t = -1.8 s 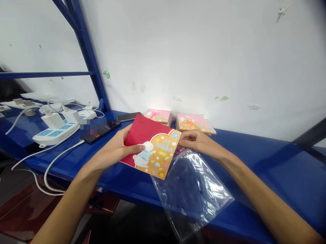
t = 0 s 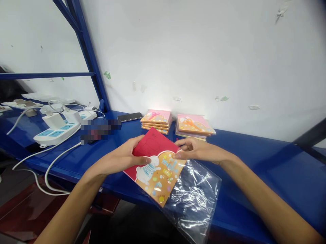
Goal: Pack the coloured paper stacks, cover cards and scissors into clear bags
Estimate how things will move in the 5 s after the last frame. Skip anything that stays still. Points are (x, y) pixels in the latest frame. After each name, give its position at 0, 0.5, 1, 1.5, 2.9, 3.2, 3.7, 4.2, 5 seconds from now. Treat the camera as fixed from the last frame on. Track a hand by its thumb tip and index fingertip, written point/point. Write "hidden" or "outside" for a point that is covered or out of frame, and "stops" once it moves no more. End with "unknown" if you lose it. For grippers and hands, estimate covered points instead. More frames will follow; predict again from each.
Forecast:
red paper stack with rabbit cover card: (154, 165) (155, 165) (167, 111) (150, 144) (158, 155) (159, 156) (159, 156) (158, 156) (166, 176)
clear plastic bag: (186, 195) (185, 193) (165, 144) (150, 144) (158, 155) (159, 156) (159, 156) (157, 156) (166, 176)
pink scissors: hidden hidden (181, 149) (181, 149) (168, 127) (168, 123) (172, 120) (155, 159) (157, 181)
left hand: (156, 159)/(159, 140) (153, 161)/(158, 139) (155, 140)/(155, 122) (140, 126)/(141, 120) (152, 134)/(153, 126) (150, 133)/(153, 125) (150, 133)/(154, 126) (150, 134)/(153, 129) (154, 153)/(156, 150)
right hand: (174, 158)/(169, 150) (174, 158)/(173, 155) (185, 124)/(182, 115) (181, 131)/(179, 138) (168, 129)/(156, 123) (170, 123)/(163, 115) (178, 116)/(166, 109) (157, 132)/(157, 131) (177, 152)/(173, 153)

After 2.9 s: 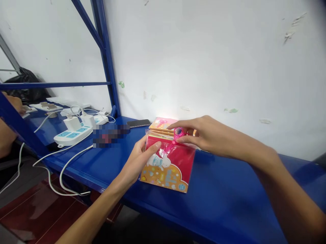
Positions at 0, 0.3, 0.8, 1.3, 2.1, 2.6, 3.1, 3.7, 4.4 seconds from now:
red paper stack with rabbit cover card: (168, 163) (169, 164) (169, 165) (168, 165) (172, 186) (172, 188) (172, 185) (173, 188) (171, 186)
clear plastic bag: (168, 163) (169, 164) (169, 165) (168, 165) (172, 186) (172, 188) (172, 185) (173, 188) (171, 186)
pink scissors: (178, 136) (178, 133) (182, 130) (164, 167) (164, 191) (163, 191) (163, 190) (166, 194) (163, 190)
left hand: (164, 142)/(163, 135) (162, 141)/(164, 134) (162, 141)/(164, 134) (161, 142)/(164, 138) (162, 161)/(163, 158) (162, 161)/(165, 165) (162, 161)/(164, 162) (167, 164)/(169, 168) (162, 155)/(163, 154)
right hand: (179, 139)/(167, 132) (181, 133)/(174, 125) (189, 127)/(178, 120) (169, 141)/(168, 140) (185, 162)/(180, 162) (187, 165)/(184, 166) (185, 164)/(180, 167) (184, 162)/(180, 166) (188, 159)/(189, 161)

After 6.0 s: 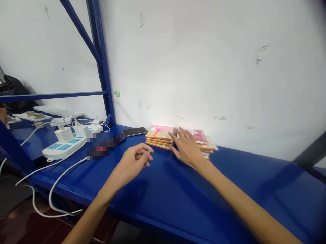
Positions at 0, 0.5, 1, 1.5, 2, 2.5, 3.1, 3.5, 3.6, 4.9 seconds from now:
pink paper stack: (160, 132) (160, 132) (160, 132) (160, 131) (154, 150) (137, 143) (132, 143) (139, 151) (142, 158) (198, 170)
rabbit cover card: (158, 134) (158, 134) (158, 134) (156, 133) (147, 155) (135, 147) (131, 147) (134, 157) (137, 163) (180, 167)
clear plastic bag: (160, 132) (160, 132) (160, 132) (160, 131) (154, 150) (137, 143) (132, 143) (138, 151) (142, 158) (156, 162)
pink scissors: (157, 131) (157, 131) (157, 131) (157, 130) (150, 149) (132, 140) (125, 138) (132, 146) (137, 150) (192, 157)
magenta-topped paper stack: hidden hidden hidden hidden (167, 132) (167, 132) (163, 137) (160, 167) (166, 169) (155, 164)
rabbit cover card: hidden hidden hidden hidden (161, 133) (161, 133) (157, 139) (154, 176) (166, 178) (155, 169)
clear plastic bag: hidden hidden hidden hidden (167, 132) (167, 132) (163, 137) (160, 167) (166, 169) (155, 164)
blue scissors: hidden hidden hidden hidden (162, 131) (162, 131) (158, 138) hidden hidden (154, 161)
left hand: (151, 153)/(152, 153) (150, 153)/(152, 154) (148, 151)/(151, 153) (144, 152)/(146, 153) (145, 150)/(137, 145) (133, 148)/(130, 140) (126, 143)/(125, 138) (132, 148)/(135, 141) (135, 151)/(139, 144) (148, 157)/(150, 145)
right hand: (172, 146)/(171, 134) (177, 146)/(181, 135) (181, 142)/(182, 134) (158, 141)/(157, 135) (157, 157)/(153, 155) (160, 158)/(155, 141) (159, 155)/(152, 150) (166, 167)/(162, 168) (169, 164)/(163, 164) (206, 162)/(202, 165)

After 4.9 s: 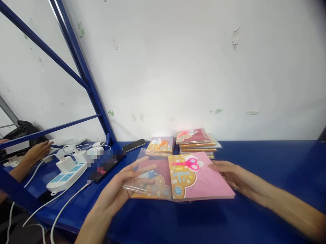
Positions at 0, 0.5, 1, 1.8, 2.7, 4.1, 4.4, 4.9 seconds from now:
pink paper stack: (201, 176) (203, 177) (205, 177) (231, 174) (214, 196) stops
rabbit cover card: (182, 176) (183, 176) (184, 177) (154, 154) hidden (249, 162) stops
clear plastic bag: (154, 175) (154, 165) (158, 170) (167, 182) (167, 172) (251, 163) stops
pink scissors: (188, 163) (186, 173) stops
magenta-topped paper stack: (152, 178) (152, 178) (152, 178) (152, 178) (152, 178) (156, 178) (154, 176) (154, 191)
rabbit cover card: (150, 186) (150, 186) (150, 186) (150, 186) (150, 186) (156, 185) (152, 183) (145, 199)
clear plastic bag: (152, 178) (152, 178) (152, 178) (152, 178) (152, 178) (156, 179) (153, 176) (152, 192)
left hand: (142, 173)/(146, 157) (144, 166)/(143, 155) (179, 185)/(187, 197) (146, 164)/(146, 174) (173, 186)/(171, 175) (150, 179)/(146, 167) (148, 175)/(144, 158) (143, 174)/(144, 161)

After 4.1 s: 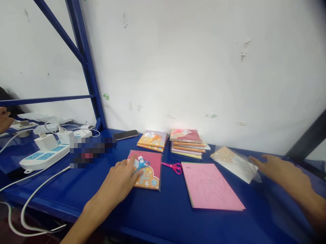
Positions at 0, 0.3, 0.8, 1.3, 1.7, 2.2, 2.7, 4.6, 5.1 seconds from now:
magenta-topped paper stack: (144, 169) (143, 167) (142, 180) (152, 190) (161, 163) (176, 155) (173, 156) (271, 220) (271, 220)
rabbit cover card: (143, 176) (140, 173) (132, 187) (137, 187) (148, 159) (163, 153) (157, 152) (158, 189) (158, 189)
clear plastic bag: (144, 169) (143, 167) (142, 180) (152, 190) (149, 163) (124, 160) (125, 169) stops
blue scissors: (140, 165) (140, 162) (138, 171) (143, 176) (157, 153) (163, 149) hidden (142, 162) (142, 162)
left hand: (138, 169)/(135, 157) (137, 165)/(135, 148) (134, 163)/(137, 151) (137, 156)/(143, 150) (143, 159)/(149, 153) (122, 156)/(113, 146) (149, 158)/(152, 169) (126, 153)/(125, 157) (119, 157)/(116, 164)
right hand: (249, 155)/(255, 158) (210, 148)/(209, 150) (167, 162)/(161, 159) (165, 164)/(170, 176) (175, 151)/(169, 158) (186, 144)/(181, 144) (185, 145)/(179, 145) unknown

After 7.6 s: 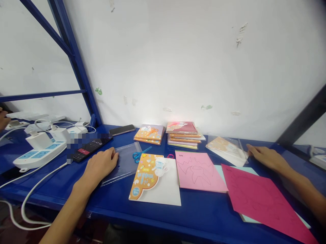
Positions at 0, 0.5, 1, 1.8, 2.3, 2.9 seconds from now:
pink paper stack: (199, 171) (199, 171) (199, 171) (199, 171) (199, 171) (195, 165)
left hand: (117, 153)/(113, 159) (117, 153)/(114, 159) (116, 153)/(114, 158) (117, 153)/(114, 159) (117, 152)/(114, 158) (129, 151)/(126, 160)

